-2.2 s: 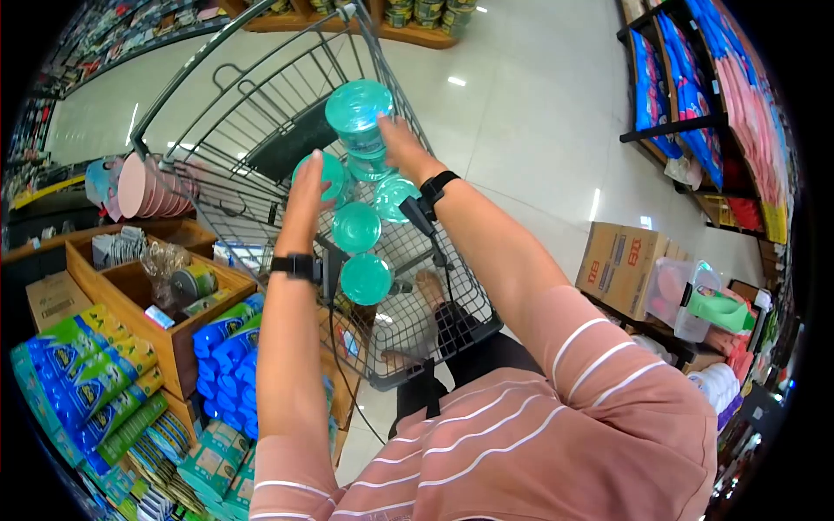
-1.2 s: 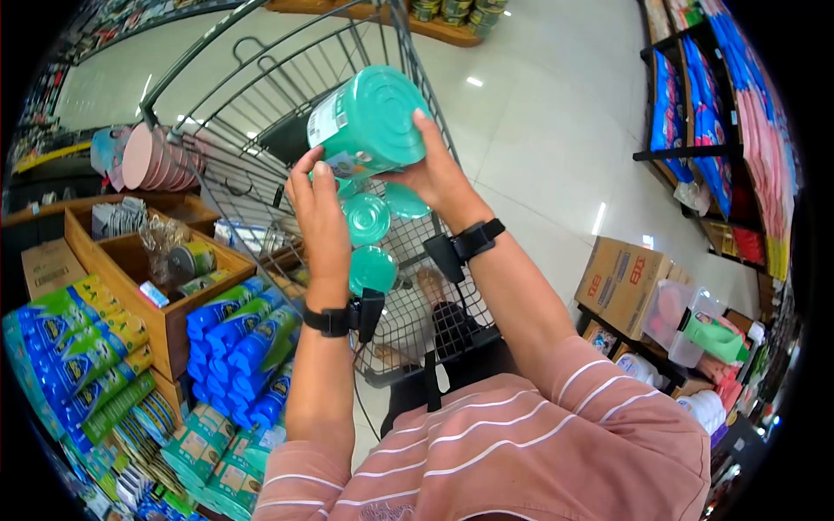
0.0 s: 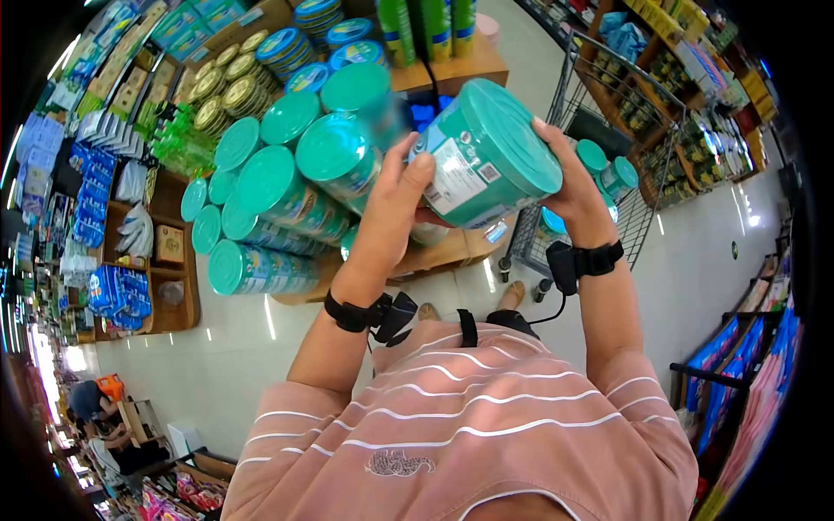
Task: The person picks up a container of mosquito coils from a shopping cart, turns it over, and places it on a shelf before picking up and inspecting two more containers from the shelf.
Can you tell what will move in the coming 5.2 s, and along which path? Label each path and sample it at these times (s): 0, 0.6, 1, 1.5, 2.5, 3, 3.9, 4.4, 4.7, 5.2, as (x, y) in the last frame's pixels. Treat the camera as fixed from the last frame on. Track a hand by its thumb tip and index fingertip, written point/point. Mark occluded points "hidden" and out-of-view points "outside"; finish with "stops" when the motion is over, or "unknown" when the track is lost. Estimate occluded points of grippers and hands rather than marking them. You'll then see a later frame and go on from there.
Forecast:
teal mosquito coil tub: (485, 154) (398, 137) (414, 132) (398, 126) (303, 137) (279, 147) (271, 152) (277, 241) (201, 200) (212, 168)
left hand: (419, 152)/(418, 139) (299, 188)/(330, 180) (320, 173)/(353, 162) (309, 160)/(340, 147) (212, 172)/(255, 151) (198, 152)/(247, 137) (181, 178)/(231, 164) (204, 247)/(233, 228) (142, 223)/(171, 209) (160, 181)/(181, 177)
right hand: (538, 120)/(502, 118) (449, 99)/(396, 126) (465, 85)/(413, 109) (449, 83)/(399, 113) (295, 136)/(315, 118) (249, 113)/(274, 124) (252, 110)/(269, 125) (239, 212)/(264, 208) (210, 186)/(234, 182) (208, 177)/(236, 176)

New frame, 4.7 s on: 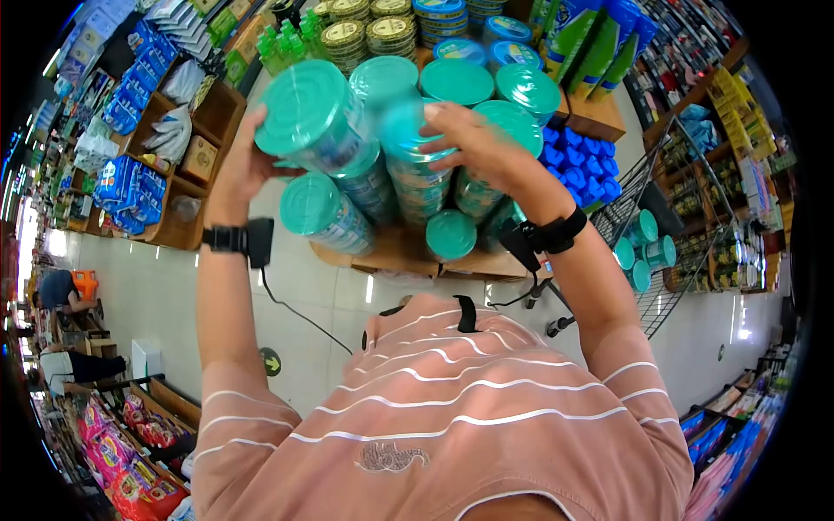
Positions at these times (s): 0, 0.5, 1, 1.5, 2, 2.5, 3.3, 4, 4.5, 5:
teal mosquito coil tub: (313, 117) (316, 91) (333, 92) (337, 95) (340, 95) (336, 95) (324, 84) stops
left hand: (258, 106)/(292, 109) (273, 75)/(289, 83) (289, 73)/(305, 81) (297, 71)/(310, 81) (303, 73)/(312, 82) (300, 71)/(310, 81) (286, 68)/(288, 66) (613, 264)/(608, 255) (640, 299)/(631, 291) (629, 264)/(618, 242)
right hand: (430, 108)/(420, 117) (400, 96)/(407, 111) (385, 107)/(395, 120) (395, 114)/(401, 125) (397, 118)/(402, 127) (409, 127)/(410, 136) (491, 181)/(479, 187) (652, 284)/(633, 281) (677, 292)/(661, 288) (682, 269)/(668, 273)

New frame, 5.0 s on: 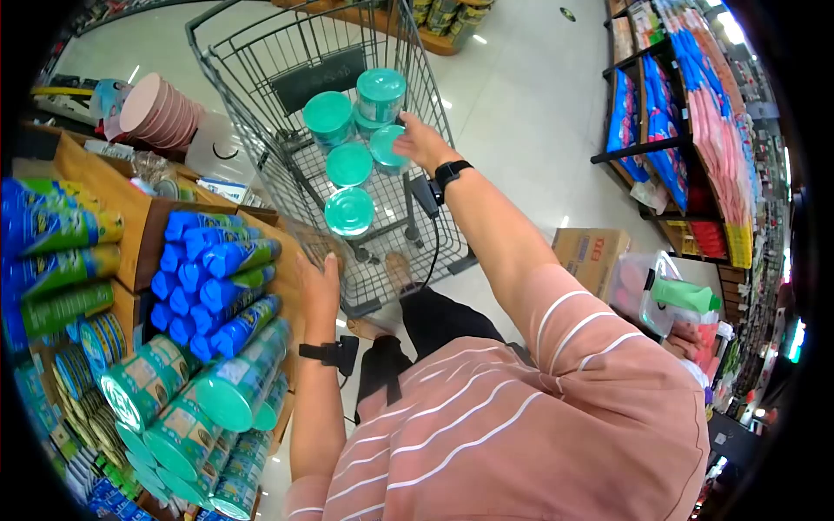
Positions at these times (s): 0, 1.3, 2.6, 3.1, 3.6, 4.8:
teal mosquito coil tub: (379, 95) (378, 85) outside (227, 511) (230, 503) outside
left hand: (331, 255)/(299, 251) (359, 232)/(346, 223) (198, 474)/(208, 423) outside/(197, 470) outside/(213, 493) outside/(247, 516)
right hand: (402, 112)/(401, 124) (387, 87)/(388, 104) (269, 433)/(257, 388) (208, 513)/(207, 463) (212, 506)/(219, 469) outside/(273, 490)

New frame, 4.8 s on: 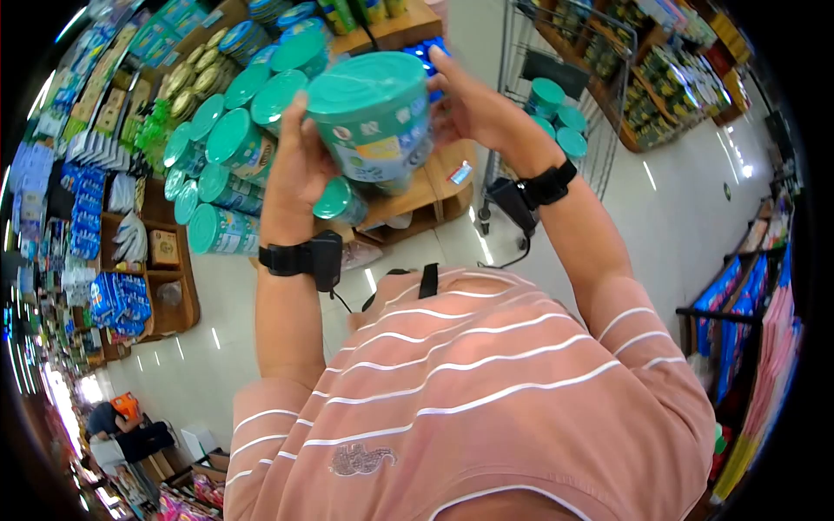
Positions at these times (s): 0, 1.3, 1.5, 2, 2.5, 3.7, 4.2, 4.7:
teal mosquito coil tub: (373, 120) (181, 181) (161, 203) (161, 201) (165, 177) (181, 166) stops
left hand: (298, 94)/(350, 97) (138, 214)/(160, 193) (130, 226)/(153, 210) (136, 223)/(156, 213) (132, 196)/(148, 186) (144, 190)/(158, 179) stops
right hand: (438, 55)/(414, 99) (169, 172)/(190, 157) (151, 189)/(169, 183) (143, 195)/(160, 194) (145, 173)/(156, 180) (156, 173)/(161, 162) (153, 184)/(153, 166) (155, 183)/(156, 169)

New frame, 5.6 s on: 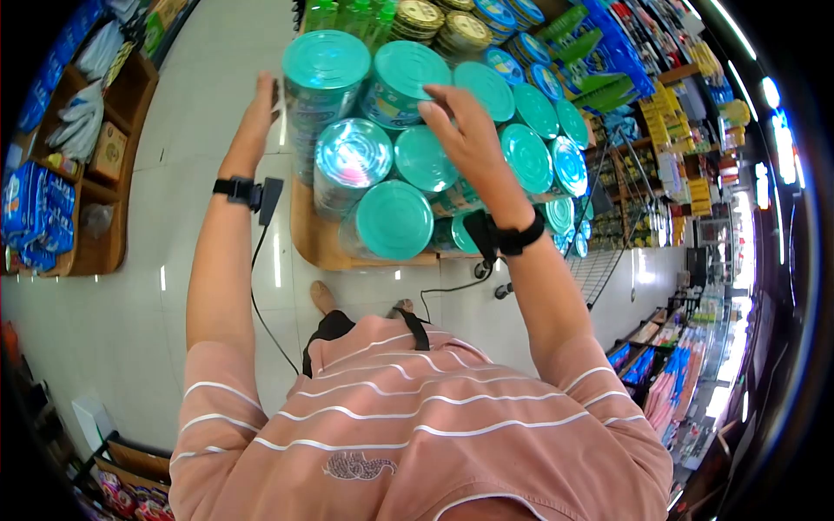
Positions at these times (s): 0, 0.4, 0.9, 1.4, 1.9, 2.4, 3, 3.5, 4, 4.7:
teal mosquito coil tub with blue and yellow label: hidden (581, 208) (581, 208) (581, 208) (581, 208) (581, 208) (583, 207) (615, 213) (639, 224) (624, 228)
left hand: (261, 75)/(275, 81) (261, 197)/(271, 181) (563, 323)/(551, 310) (602, 301)/(589, 296) (630, 249)/(616, 248) (609, 208)/(596, 205) (589, 197)/(581, 200) (631, 203)/(622, 199) (655, 212)/(642, 208) (637, 226)/(625, 215)
right hand: (424, 110)/(430, 92) (547, 225)/(531, 222) (593, 314)/(581, 311) (615, 306)/(604, 302) (629, 280)/(619, 279) (614, 236)/(602, 236) (598, 215)/(584, 219) (626, 225)/(617, 216) (648, 233)/(634, 222) (639, 229)/(620, 220)

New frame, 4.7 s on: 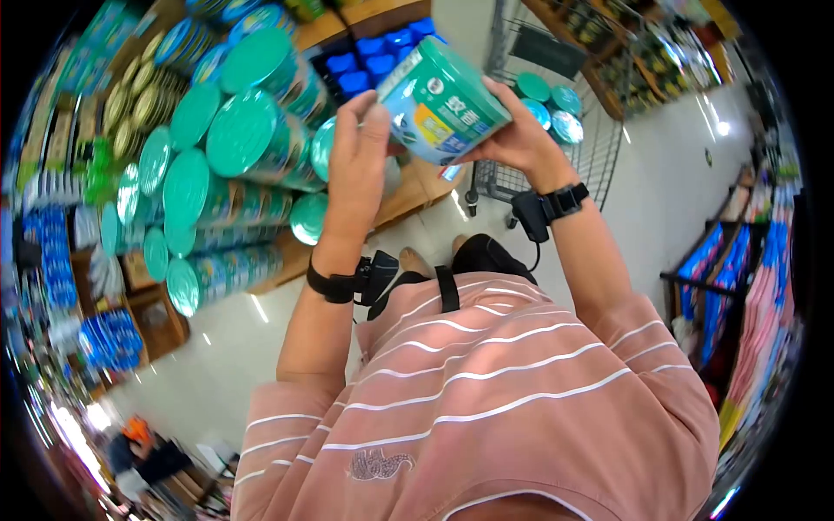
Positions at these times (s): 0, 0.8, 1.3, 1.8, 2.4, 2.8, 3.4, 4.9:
teal mosquito coil tub with blue and yellow label: (440, 103) (429, 158) (426, 172) (400, 214) (342, 240) (334, 245) (310, 257) (261, 185)
left hand: (377, 108)/(380, 96) (369, 177)/(369, 151) (361, 200)/(363, 175) (337, 240)/(342, 220) (286, 266)/(316, 255) (278, 272)/(313, 272) (252, 293)/(270, 269) (187, 297)/(217, 222)
right hand: (492, 77)/(448, 88) (486, 105)/(439, 163) (472, 120)/(431, 169) (422, 152)/(407, 210) (361, 182)/(374, 249) (347, 197)/(360, 254) (311, 235)/(322, 239) (282, 115)/(279, 136)

